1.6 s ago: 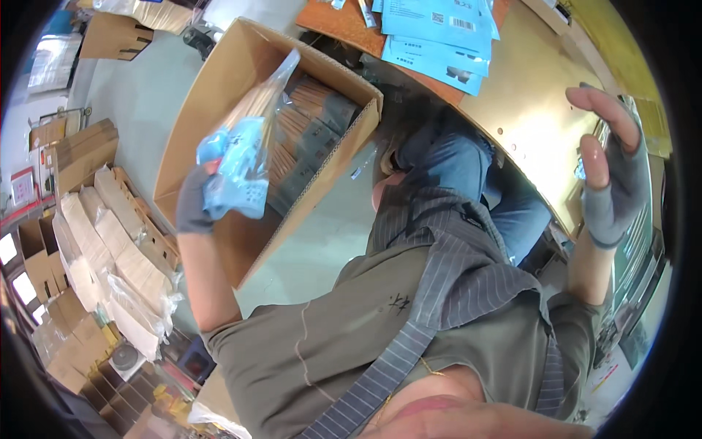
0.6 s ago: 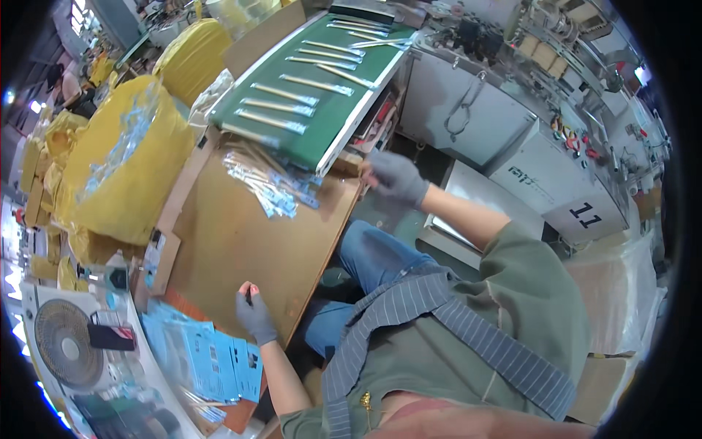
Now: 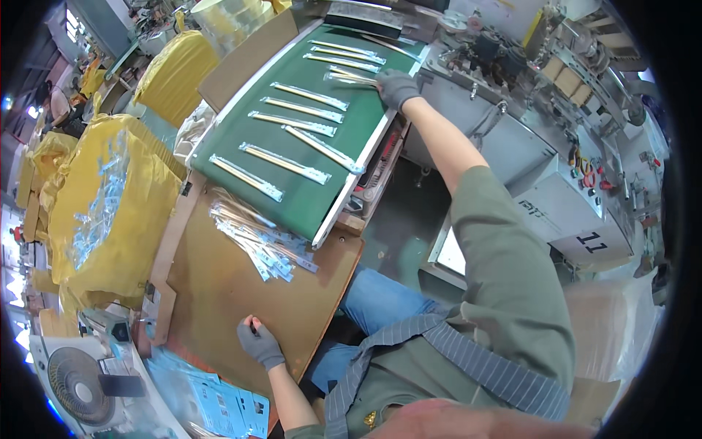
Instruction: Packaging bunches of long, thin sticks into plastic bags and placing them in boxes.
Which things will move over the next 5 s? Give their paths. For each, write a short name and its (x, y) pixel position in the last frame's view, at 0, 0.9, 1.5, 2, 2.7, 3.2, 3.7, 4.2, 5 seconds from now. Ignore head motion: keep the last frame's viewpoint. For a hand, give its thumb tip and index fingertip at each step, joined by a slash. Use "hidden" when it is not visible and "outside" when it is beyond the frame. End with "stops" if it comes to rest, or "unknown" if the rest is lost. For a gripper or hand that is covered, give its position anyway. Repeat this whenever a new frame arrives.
bunch of wrapped chopsticks: (258, 236) (258, 236) (257, 226) (238, 279) (241, 271) (241, 271) (241, 271) (241, 276) (191, 307)
left hand: (255, 320)/(252, 318) (245, 303)/(227, 309) (241, 300)/(226, 302) (239, 290)/(215, 290) (236, 292)/(213, 292) (235, 295)/(212, 295) (241, 301)/(217, 298) (242, 295)/(218, 296) (212, 309)/(188, 290)
right hand: (378, 87)/(382, 82) (371, 293)/(363, 278) (249, 240)/(249, 207) (239, 264)/(235, 238) (333, 310)/(321, 279) (327, 304)/(314, 282) (351, 59)/(374, 43) (247, 231)/(242, 192) (195, 309)/(184, 266)

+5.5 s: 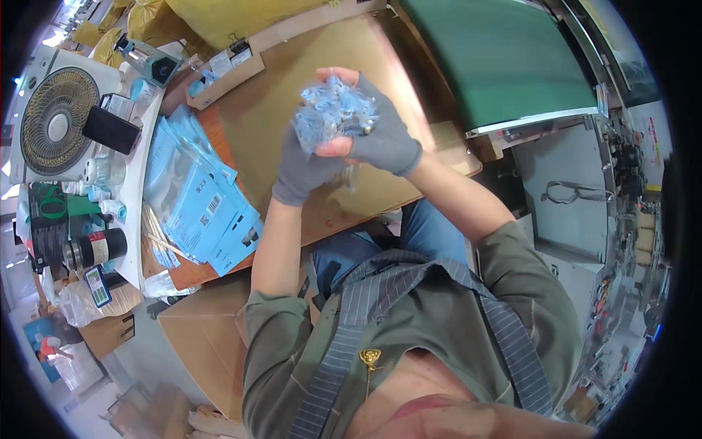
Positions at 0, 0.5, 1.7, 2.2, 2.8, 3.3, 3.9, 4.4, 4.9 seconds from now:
bunch of wrapped chopsticks: (336, 121) (343, 240) (354, 289) (352, 260) (382, 277) (378, 215) (381, 234) (313, 190) (409, 274)
blue and clear plastic bag: (189, 192) (189, 192) (171, 184) (282, 203) (418, 188) (402, 123) (353, 145) stops
left hand: (357, 148)/(343, 111) (348, 226)/(357, 192) (192, 196)/(185, 198) (298, 199)/(305, 188) (356, 257)/(356, 237) (344, 162)/(336, 150) (344, 218)/(351, 206) (338, 219)/(317, 181) (388, 241)/(393, 202)
right hand: (324, 149)/(326, 76) (316, 206)/(307, 120) (313, 244)/(290, 223) (318, 228)/(301, 207) (380, 247)/(359, 245) (382, 214)/(373, 188) (390, 236)/(379, 215) (336, 233)/(305, 168) (404, 229)/(390, 227)

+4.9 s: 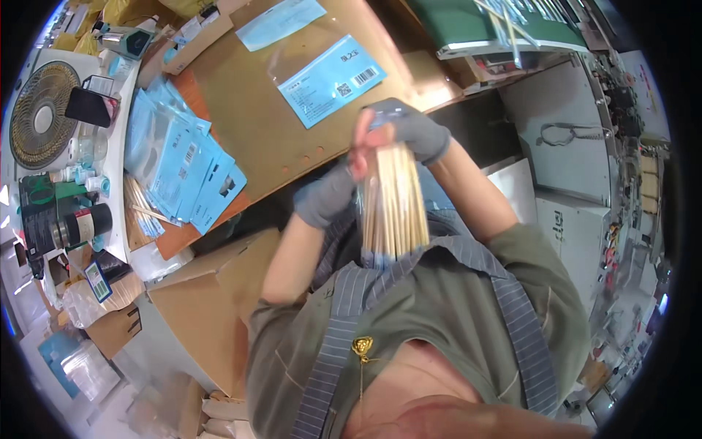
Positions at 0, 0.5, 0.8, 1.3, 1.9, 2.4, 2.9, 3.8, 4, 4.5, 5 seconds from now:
bunch of wrapped chopsticks: (391, 195) (406, 196) (364, 193) (376, 201) (298, 137) (267, 129) (242, 237) hidden hidden hidden hidden
blue and clear plastic bag: (305, 53) (304, 59) (305, 85) (320, 84) (298, 130) (245, 104) (277, 209) (250, 312) hidden hidden hidden
bunch of wrapped chopsticks: hidden (372, 29) (372, 29) (372, 29) (372, 29) (372, 29) (372, 29) (372, 29) (372, 29) (372, 29) (335, 20)
left hand: (362, 159)/(367, 126) (314, 107)/(301, 113) (305, 117)/(304, 115) (346, 167)/(343, 150) (239, 104)/(241, 101) (173, 144)/(178, 146) (202, 227)/(262, 212) (212, 299)/(219, 303) (154, 277)/(160, 271) (348, 126)/(354, 124) (293, 47)/(279, 45)
right hand: (376, 140)/(362, 143) (391, 132)/(363, 119) (341, 141)/(316, 125) (358, 166)/(349, 160) (353, 59)/(353, 49) (266, 2)/(268, 14) (191, 319)/(186, 305) (341, 145)/(339, 120) (364, 86)/(375, 58) (336, 119)/(340, 114) (338, 16)/(360, 12)

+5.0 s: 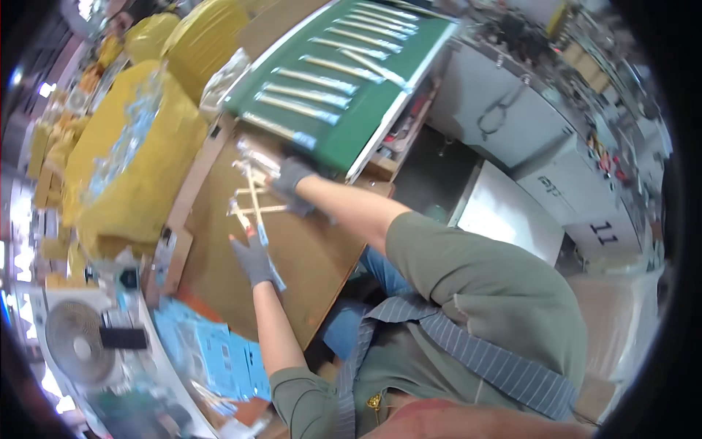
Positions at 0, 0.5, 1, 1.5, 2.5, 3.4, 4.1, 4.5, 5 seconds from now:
bunch of wrapped chopsticks: (269, 184) (266, 214) (274, 201) (274, 201) (274, 201) (279, 203) (286, 201) (280, 214) (250, 227)
left hand: (252, 228)/(241, 228) (253, 240)/(244, 234) (264, 270)/(251, 265) (258, 237)/(240, 238) (271, 243)/(245, 238) (268, 237)/(251, 232) (255, 190)/(258, 198) (249, 197)/(258, 191) (279, 239)/(251, 219)
right hand: (269, 179)/(283, 160) (275, 210)/(277, 185) (353, 244)/(344, 224) (353, 267)/(344, 234) (400, 29)/(404, 24) (309, 122)/(319, 94) (265, 193)/(281, 148) (255, 202)/(265, 200) (269, 249)/(235, 203)

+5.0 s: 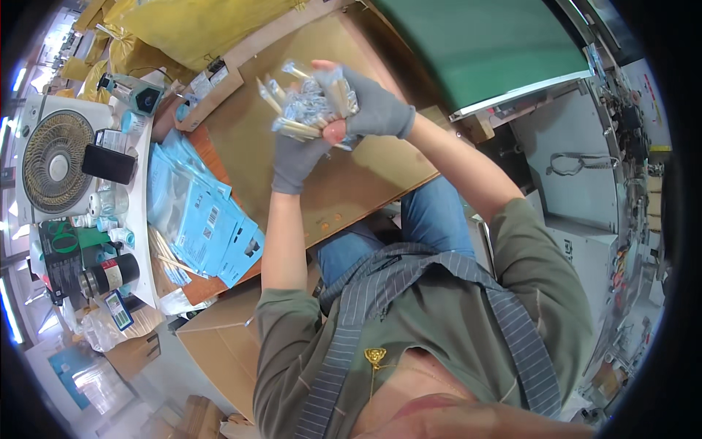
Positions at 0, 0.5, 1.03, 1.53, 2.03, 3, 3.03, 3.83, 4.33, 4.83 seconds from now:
bunch of wrapped chopsticks: (316, 104) (345, 108) (380, 253) (367, 265) (342, 263) (395, 261) (394, 255) (242, 343) (285, 410) hidden
blue and clear plastic bag: (189, 217) (189, 217) (189, 217) (189, 217) (252, 196) (354, 230) (349, 227) (258, 337) (286, 406) (281, 390)
left hand: (338, 130)/(319, 97) (365, 133)/(353, 95) (265, 234)/(264, 222) (184, 231)/(194, 227) (272, 187)/(275, 179) (366, 275)/(368, 264) (372, 268)/(374, 257) (249, 364)/(246, 332) (250, 399)/(254, 386) (211, 320)/(207, 309)
right hand: (329, 133)/(314, 73) (331, 122)/(338, 66) (341, 211)/(342, 215) (323, 226)/(319, 224) (295, 243)/(271, 212) (399, 249)/(401, 241) (403, 232)/(415, 225) (273, 404)/(260, 408) (291, 311)/(272, 299) (460, 37)/(464, 30)

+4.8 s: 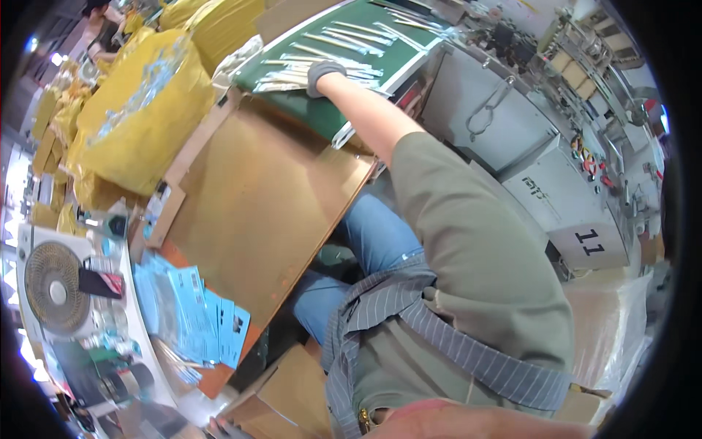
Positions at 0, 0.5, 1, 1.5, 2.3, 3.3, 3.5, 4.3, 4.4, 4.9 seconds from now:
blue and clear plastic bag: outside (303, 432) (294, 420) stops
handful of wrapped chopsticks: (307, 75) (255, 182) (277, 176) (260, 178) (253, 199) (264, 183) (262, 176) (252, 211) (249, 211) (259, 191)
small bunch of wrapped chopsticks: hidden (258, 223) (258, 223) (255, 227) (242, 250) (240, 255) (240, 256) (244, 263) stops
left hand: (220, 396)/(215, 390) (235, 233)/(219, 232) (252, 241)/(223, 241) (258, 225)/(221, 232) (246, 245)/(223, 237) unknown
right hand: (316, 85)/(319, 77) (254, 195)/(262, 187) (271, 187)/(278, 185) (260, 196)/(270, 179) (252, 209)/(260, 204) (249, 190)/(255, 190) (248, 185)/(260, 180) (241, 217)/(250, 211) (243, 213)/(251, 207) (236, 195)/(249, 188)

